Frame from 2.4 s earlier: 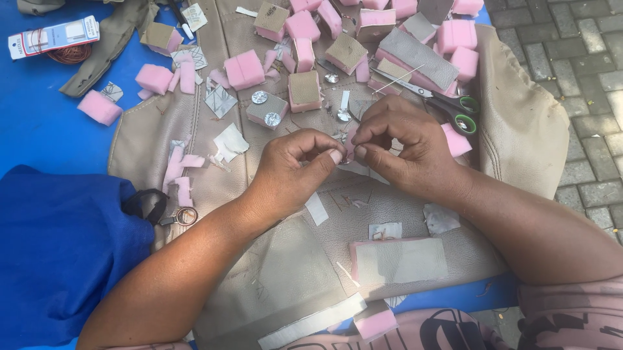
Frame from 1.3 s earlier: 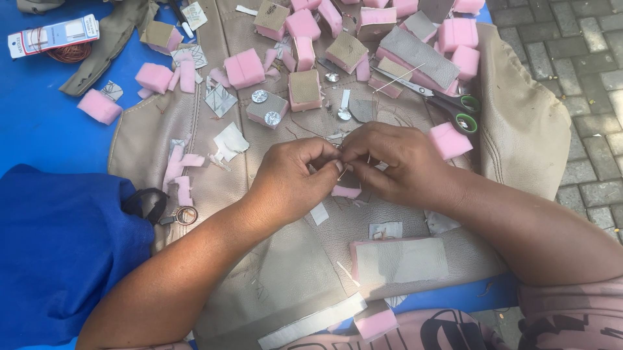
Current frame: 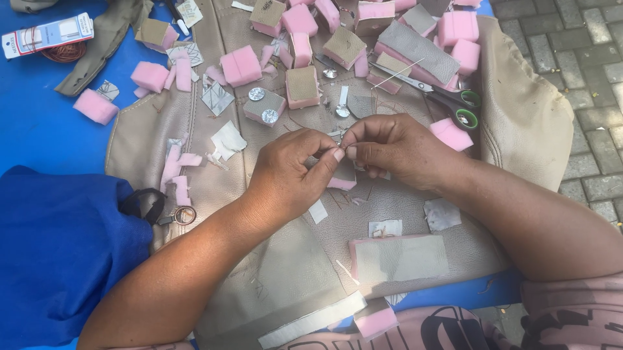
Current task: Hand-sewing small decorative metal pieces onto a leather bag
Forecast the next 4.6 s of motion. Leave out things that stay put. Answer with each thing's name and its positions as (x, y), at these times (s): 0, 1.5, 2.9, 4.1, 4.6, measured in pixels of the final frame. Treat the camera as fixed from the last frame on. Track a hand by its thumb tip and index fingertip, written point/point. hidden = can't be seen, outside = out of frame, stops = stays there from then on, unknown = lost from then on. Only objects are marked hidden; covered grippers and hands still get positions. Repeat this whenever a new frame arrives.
grey-faced pink foam block with silver button: (341, 175) (337, 165) (337, 163) (333, 145) (327, 144)
left hand: (331, 152)/(334, 158) (318, 132)/(315, 136) (331, 162)/(337, 130) (314, 123)/(325, 129) (306, 116)/(316, 124)
right hand: (350, 153)/(343, 155) (368, 149)/(358, 153) (345, 138)/(333, 136) (352, 128)/(351, 126) (351, 137)/(345, 125)

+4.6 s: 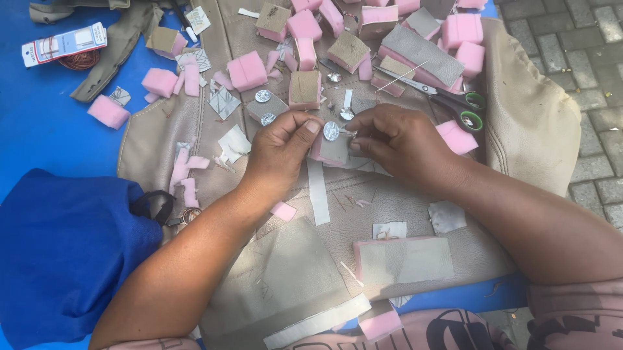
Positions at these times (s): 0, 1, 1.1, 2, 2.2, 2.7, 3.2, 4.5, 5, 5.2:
grey-faced pink foam block with silver button: (332, 147) (346, 185) (347, 185) (339, 181) (330, 190) (336, 192) hidden (322, 172) (341, 163) (344, 162)
left hand: (311, 119)/(321, 127) (349, 174)/(344, 192) (346, 173)/(342, 191) (341, 168)/(333, 192) (332, 153)/(339, 175) (328, 161)/(336, 167) (334, 156)/(348, 151) (305, 122)/(320, 138) stops
right hand: (356, 139)/(350, 128) (349, 164)/(353, 176) (350, 158)/(352, 170) (352, 151)/(351, 151) (348, 161)/(348, 158) (350, 149)/(346, 151) (349, 159)/(338, 163) (359, 171)/(356, 181) (378, 129)/(377, 135) (371, 133)/(366, 138)

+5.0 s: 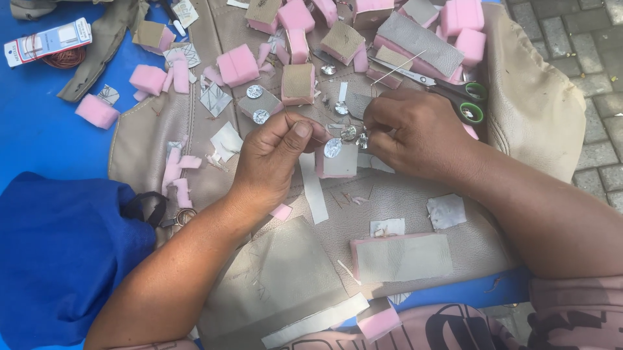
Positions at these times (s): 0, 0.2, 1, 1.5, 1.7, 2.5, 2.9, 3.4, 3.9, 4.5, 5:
grey-faced pink foam block with silver button: (337, 159) (340, 159) (374, 111) (364, 148) (358, 135) (354, 128) (348, 139) (353, 145) (349, 152) (358, 150) (349, 143)
long sewing needle with brown thread: hidden hidden hidden (386, 179) (357, 172) hidden hidden hidden hidden hidden hidden
left hand: (305, 120)/(321, 133) (300, 121)/(317, 133) (243, 119)/(236, 102) (315, 151)/(344, 126) (311, 135)/(323, 137) (315, 145)/(335, 144) (311, 134)/(321, 147) (328, 141)/(333, 127) (327, 144)/(333, 144) (332, 150)/(332, 157) (328, 152)/(336, 157)
right hand: (375, 123)/(374, 130) (368, 128)/(363, 133) (368, 133)/(358, 102) (368, 130)/(358, 162) (361, 123)/(346, 130) (351, 125)/(352, 118) (355, 121)/(344, 131) (360, 116)/(340, 137) (359, 128)/(346, 129) (371, 135)/(362, 136) (372, 128)/(362, 135)

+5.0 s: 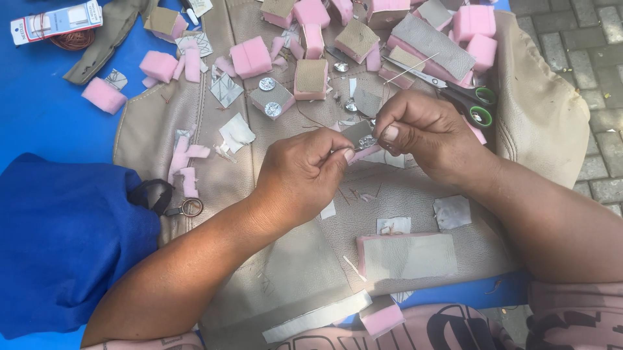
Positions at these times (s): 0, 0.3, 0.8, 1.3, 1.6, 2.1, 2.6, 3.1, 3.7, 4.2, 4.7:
grey-faced pink foam block with silver button: (361, 140) (353, 143) (355, 146) (359, 122) (353, 100) (369, 139) (360, 138) (349, 140) (335, 133) (337, 134) (322, 115)
scissors with black and green handles: (448, 86) (448, 86) (448, 86) (448, 86) (448, 86) (448, 86) (448, 86) (448, 86) (415, 92) (390, 97) (410, 93)
left hand: (339, 148)/(347, 153) (325, 141)/(331, 144) (336, 144)/(346, 150) (339, 144)/(351, 142) (339, 143)/(347, 144) (335, 152)/(341, 157) (341, 141)/(347, 143) (340, 137)/(345, 139) (329, 131)/(334, 128) (329, 131)/(333, 129) (308, 109)/(314, 105)
right hand: (385, 126)/(374, 133) (379, 112)/(370, 116) (376, 118)/(369, 115) (351, 152)/(354, 155) (341, 162)/(346, 173) (363, 159)/(372, 97) (356, 143)/(347, 128) (365, 147)/(361, 129) (481, 102)/(441, 93) (420, 121)/(433, 115) (450, 123)/(468, 88)

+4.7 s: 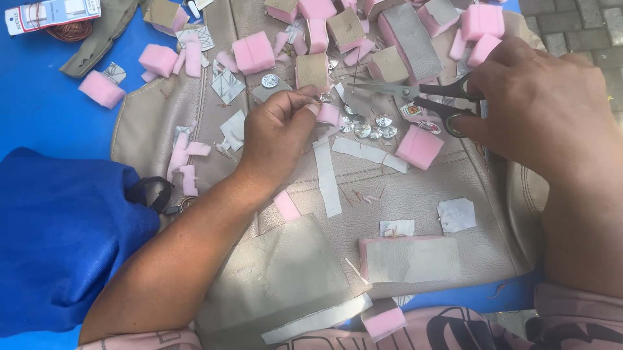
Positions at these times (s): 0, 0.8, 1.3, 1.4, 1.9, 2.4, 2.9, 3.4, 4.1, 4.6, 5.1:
grey-faced pink foam block with silver button: (328, 115) (321, 104) (323, 109) (324, 113) (315, 115) (316, 116) (319, 117) (318, 112) (320, 114) (328, 117) (359, 133)
scissors with black and green handles: (419, 93) (432, 93) (454, 127) (459, 134) (439, 170) (440, 172) (393, 168) (385, 147) (361, 138) (390, 134) (418, 84)
left hand: (313, 108)/(320, 104) (309, 100)/(313, 99) (318, 108)/(324, 103) (318, 110)/(324, 106) (312, 112)/(319, 114) (314, 113)/(321, 112) (314, 113)/(322, 117) (315, 114)/(320, 111) (316, 116)/(320, 125) (321, 122)/(323, 119) (349, 163)/(347, 166)
right hand: (458, 126)/(477, 90) (480, 119)/(496, 75) unknown

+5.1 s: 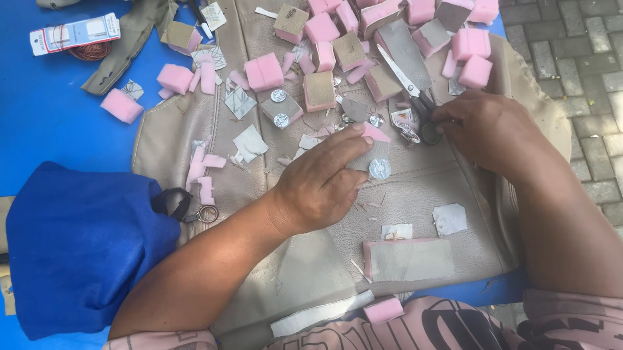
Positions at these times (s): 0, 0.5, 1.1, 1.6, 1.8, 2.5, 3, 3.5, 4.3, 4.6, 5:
grey-faced pink foam block with silver button: (372, 151) (378, 164) (373, 168) (365, 160) (367, 159) (394, 198) (388, 206) stops
long sewing needle with brown thread: (358, 165) (358, 165) (358, 165) (358, 165) (358, 165) (358, 165) (358, 165) (382, 174) (392, 167) (390, 166) (385, 179)
left hand: (358, 173)/(356, 175) (326, 149)/(344, 140) (363, 170)/(362, 159) (359, 165)/(354, 149) (360, 171)/(357, 156) (331, 159)/(355, 138) (362, 230)/(385, 236) (372, 191)/(373, 161) (335, 143)/(348, 125) (347, 156)/(347, 122) (350, 160)/(353, 133)
right hand: (439, 126)/(434, 122) (392, 179)/(373, 143) (391, 182)/(375, 137) (388, 170)/(390, 153) (375, 172)/(382, 161) (407, 197)/(400, 192) (360, 257)/(348, 222) (403, 172)/(395, 165) (407, 126)/(398, 115) (438, 116)/(444, 91) (389, 178)/(384, 172)

